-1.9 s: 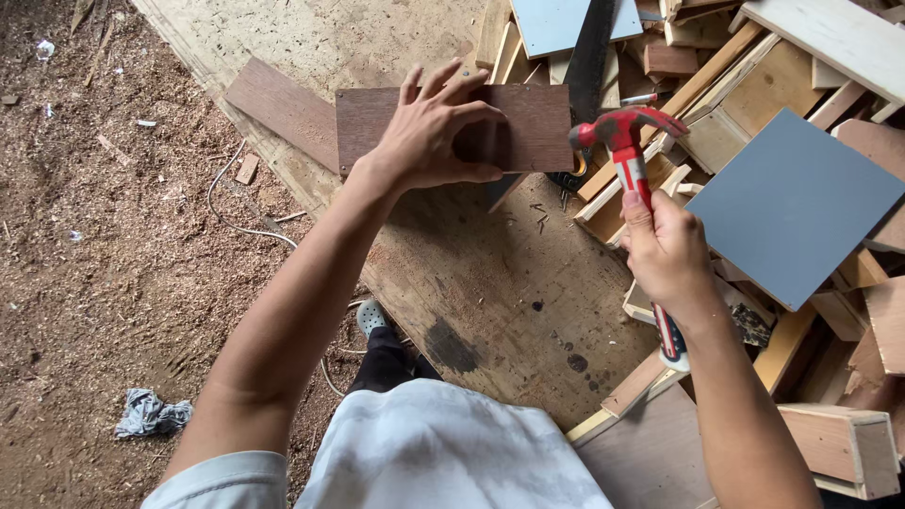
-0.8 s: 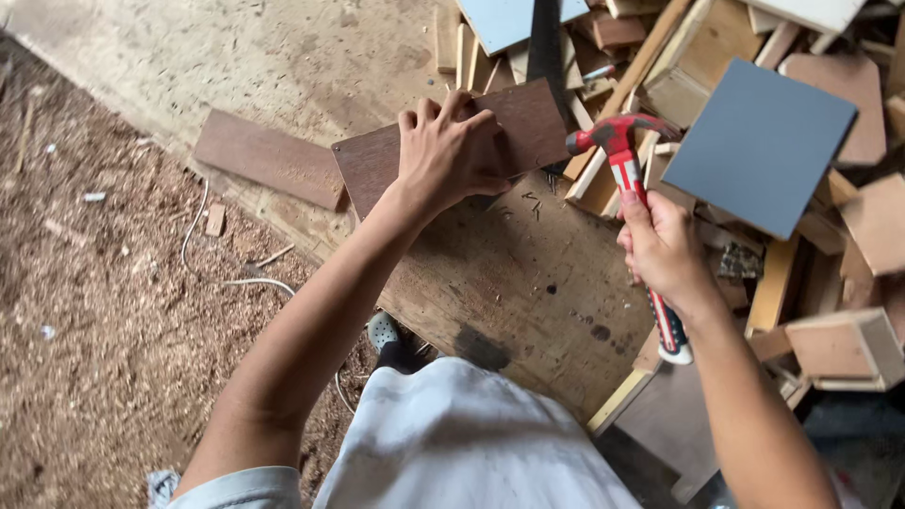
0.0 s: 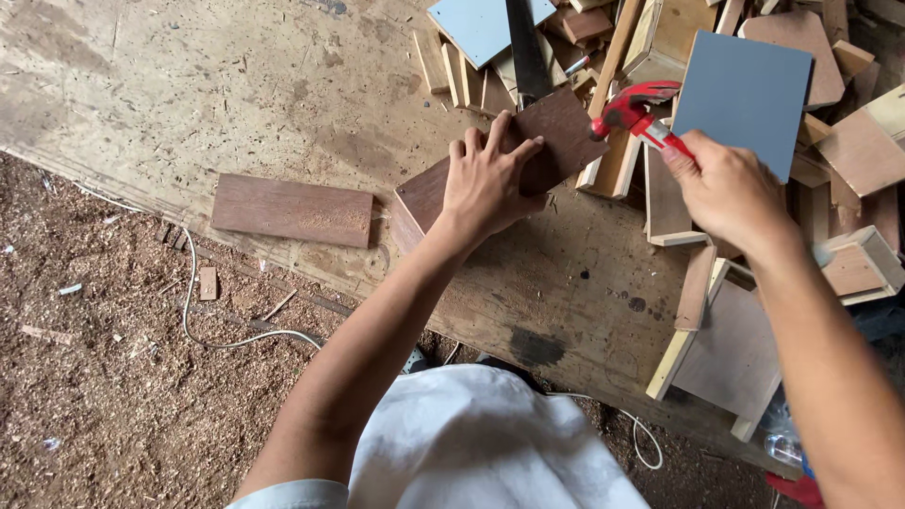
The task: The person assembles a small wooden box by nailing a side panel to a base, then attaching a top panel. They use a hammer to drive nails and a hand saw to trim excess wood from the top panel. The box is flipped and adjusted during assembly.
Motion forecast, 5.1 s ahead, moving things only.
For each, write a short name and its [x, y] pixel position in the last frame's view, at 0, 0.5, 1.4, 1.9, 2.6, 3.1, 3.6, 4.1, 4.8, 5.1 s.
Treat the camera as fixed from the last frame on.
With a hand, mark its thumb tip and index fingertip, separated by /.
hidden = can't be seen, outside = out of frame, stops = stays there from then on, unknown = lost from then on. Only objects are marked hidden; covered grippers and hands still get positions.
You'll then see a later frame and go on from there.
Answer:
red claw hammer: [676, 148] [633, 118] [570, 102] [584, 98] [590, 87] [647, 121] [644, 131] [688, 118] [684, 122] [703, 118]
wooden box with blue-gray interior: [495, 170] [476, 179] [482, 177] [483, 177] [483, 170] [482, 167] stops
left hand: [538, 212]/[537, 141] [550, 173]/[515, 129] [548, 185]/[512, 141] [552, 186]/[516, 143] [549, 183]/[514, 143] [545, 196]/[510, 129] [543, 193]/[505, 124] stops
right hand: [667, 151]/[678, 160] [636, 121]/[659, 150] [575, 101]/[581, 113] [591, 97]/[594, 117] [600, 90]/[622, 114] [649, 131]/[646, 139] [648, 139]/[645, 146] [680, 125]/[665, 132] [674, 127]/[666, 127] [681, 123]/[674, 126]

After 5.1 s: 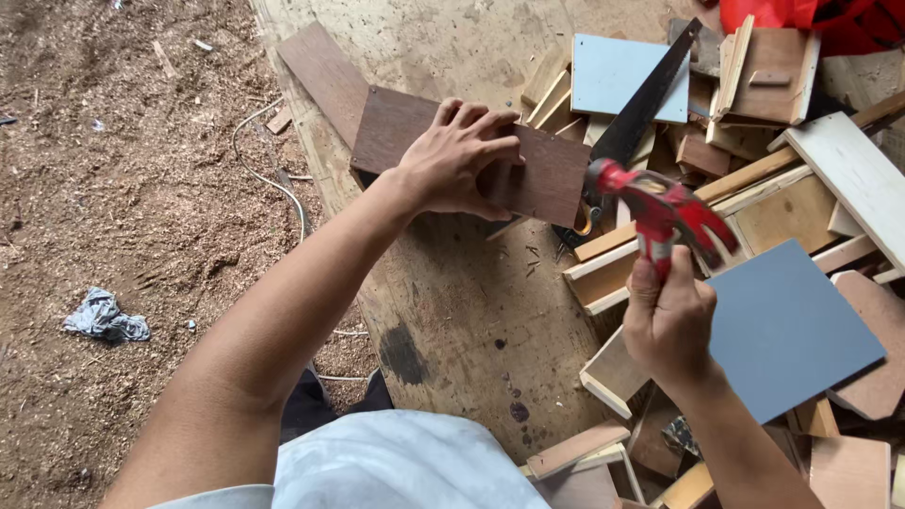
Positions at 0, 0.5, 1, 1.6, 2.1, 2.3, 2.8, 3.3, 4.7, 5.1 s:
red claw hammer: [658, 266] [592, 259] [634, 255] [590, 253] [596, 335] [549, 349] [443, 247] outside [468, 302] [412, 270]
wooden box with blue-gray interior: [468, 158] [470, 161] [471, 161] [468, 158] [478, 125] [473, 106] [419, 149] [409, 137] [424, 167] [423, 146]
left hand: [498, 229]/[516, 147] [500, 225]/[514, 151] [501, 224]/[518, 148] [496, 223]/[516, 148] [489, 164]/[538, 94] [496, 116]/[540, 72] [423, 94]/[430, 77] [409, 98]/[422, 73] [404, 123]/[410, 106] [378, 176]/[386, 146]
right hand: [630, 250]/[632, 255] [591, 271]/[592, 263] [616, 256]/[621, 268] [578, 267]/[588, 268] [586, 336]/[569, 360] [552, 366]/[534, 384] [478, 325]/[461, 339] [458, 137]/[460, 156] [492, 331]/[488, 348] [430, 295]/[462, 274]

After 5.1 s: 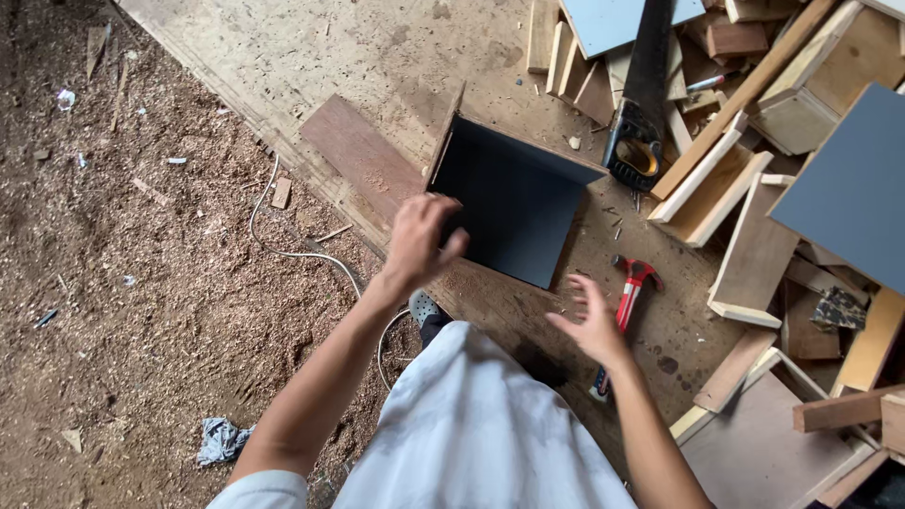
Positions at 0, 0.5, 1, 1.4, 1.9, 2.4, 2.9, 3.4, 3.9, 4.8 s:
wooden box with blue-gray interior: [509, 198] [522, 198] [490, 200] [494, 197] [518, 197] [522, 207] stops
narrow panel, brown and blue-gray faces: [365, 158] [365, 158] [365, 158] [365, 158] [365, 158] [365, 158] [380, 173] [393, 169] [401, 201] [389, 94]
left hand: [462, 239]/[452, 206] [499, 272]/[496, 263] [471, 296]/[469, 272] [479, 305]/[489, 275] [513, 302]/[527, 278] [412, 220]/[420, 216] [360, 255]/[373, 256] [347, 243]/[364, 246] [369, 224]/[394, 226] [380, 168]/[402, 168]
right hand: [555, 318]/[573, 283] [572, 282]/[580, 274] [488, 308]/[491, 279] [551, 224]/[578, 192] [578, 223]/[590, 189] [565, 238]/[580, 226] [402, 254]/[427, 194] [434, 218]/[426, 225] [429, 252]/[426, 257] [656, 289]/[633, 282]

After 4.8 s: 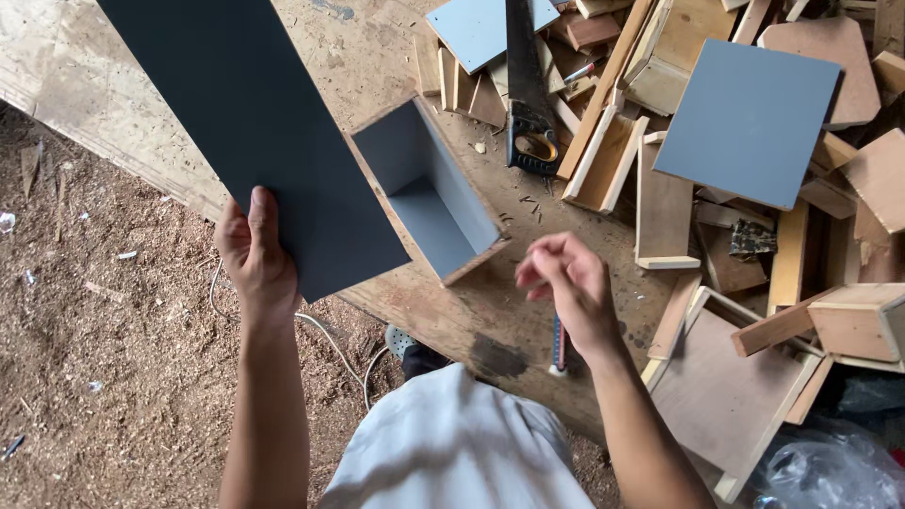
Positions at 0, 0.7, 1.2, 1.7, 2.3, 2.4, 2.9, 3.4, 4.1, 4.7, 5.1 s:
wooden box with blue-gray interior: [427, 191] [457, 160] [434, 193] [434, 193] [434, 193] [434, 193] [430, 197] [429, 199] [383, 207] [357, 236] [351, 219]
narrow panel, brown and blue-gray faces: [254, 127] [211, 199] [369, 153] [438, 118] [474, 173] [474, 174] [468, 161] [511, 139] [529, 241] [477, 236] [460, 239]
left hand: [256, 193]/[281, 190] [224, 262]/[246, 253] [352, 196]/[372, 186] [424, 174]/[410, 138] [396, 156]/[363, 124] [407, 140]/[374, 103] [407, 122]/[401, 112] [389, 137]/[382, 134] [300, 191]/[304, 215] [283, 250]/[259, 220] [282, 244]/[248, 214]
right hand: [537, 250]/[527, 251] [507, 169]/[510, 180] [487, 181]/[493, 185] [514, 152]/[467, 176] [452, 236]/[496, 161] [455, 234]/[498, 162] [452, 218]/[498, 156] [476, 194]/[528, 148] [503, 268]/[539, 251] [459, 270]/[479, 239] [445, 233]/[453, 215]

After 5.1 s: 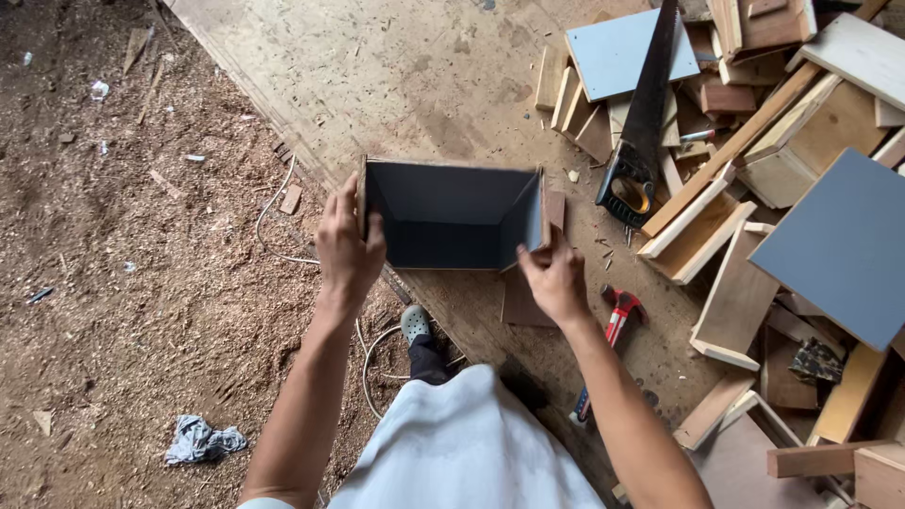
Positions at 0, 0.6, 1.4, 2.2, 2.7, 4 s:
red claw hammer: [612, 336] [612, 336] [612, 336] [612, 336] [612, 336] [606, 368]
wooden box with blue-gray interior: [450, 216] [448, 176] [441, 197] [441, 197] [416, 174] [412, 214]
narrow panel, brown and blue-gray faces: [534, 269] [534, 269] [534, 269] [551, 253] [518, 281] [473, 268]
left hand: [370, 214]/[351, 176] [419, 232]/[345, 180] [475, 320]/[444, 287] [424, 308]/[423, 299] [407, 232]/[323, 150] [478, 311]/[444, 292]
right hand: [522, 253]/[535, 237] [533, 157]/[532, 172] [667, 268]/[671, 278] [511, 307]/[546, 263] [567, 312]/[557, 290] [581, 295]/[604, 278]

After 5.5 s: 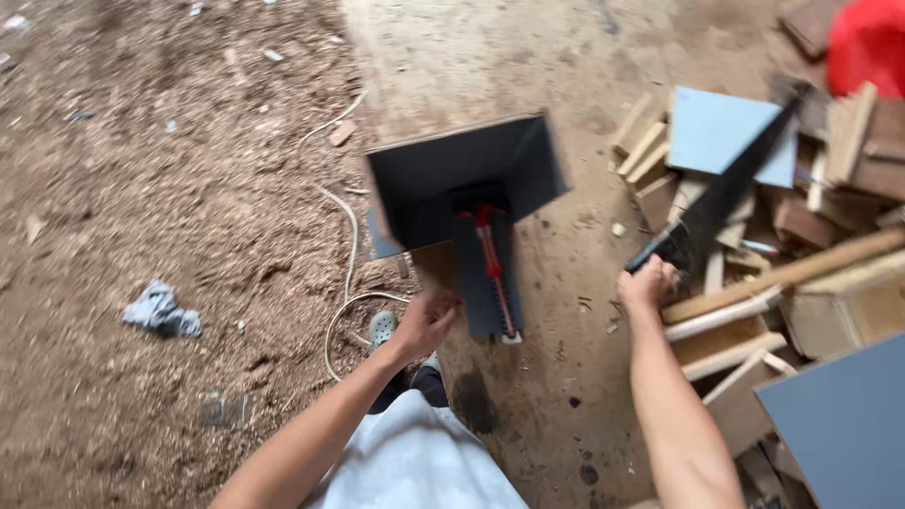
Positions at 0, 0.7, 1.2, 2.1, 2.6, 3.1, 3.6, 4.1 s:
red claw hammer: [493, 269] [493, 269] [493, 269] [493, 269] [493, 269] [493, 269] [490, 230] [543, 273]
wooden box with blue-gray interior: [464, 181] [464, 181] [464, 181] [464, 181] [474, 167] [486, 157] [465, 141] [444, 119]
narrow panel, brown and blue-gray faces: [486, 271] [486, 271] [486, 271] [486, 271] [486, 271] [486, 271] [482, 224] [537, 266]
hand saw with black and orange handle: [721, 195] [727, 217] [606, 217] [467, 222] [627, 250] [607, 260] [567, 224] [567, 224]
left hand: [453, 308]/[456, 296] [392, 297]/[395, 294] [385, 248]/[383, 235] [388, 258]/[375, 236] [440, 254]/[387, 157] [429, 230]/[400, 136] [413, 218]/[389, 138] [410, 133]/[393, 130]
right hand: [625, 273]/[646, 257] [705, 340]/[703, 353] [639, 378]/[641, 382] [557, 436]/[570, 425] [623, 330]/[620, 338] [539, 362]/[569, 342] [461, 282]/[514, 252] [498, 308]/[557, 309]

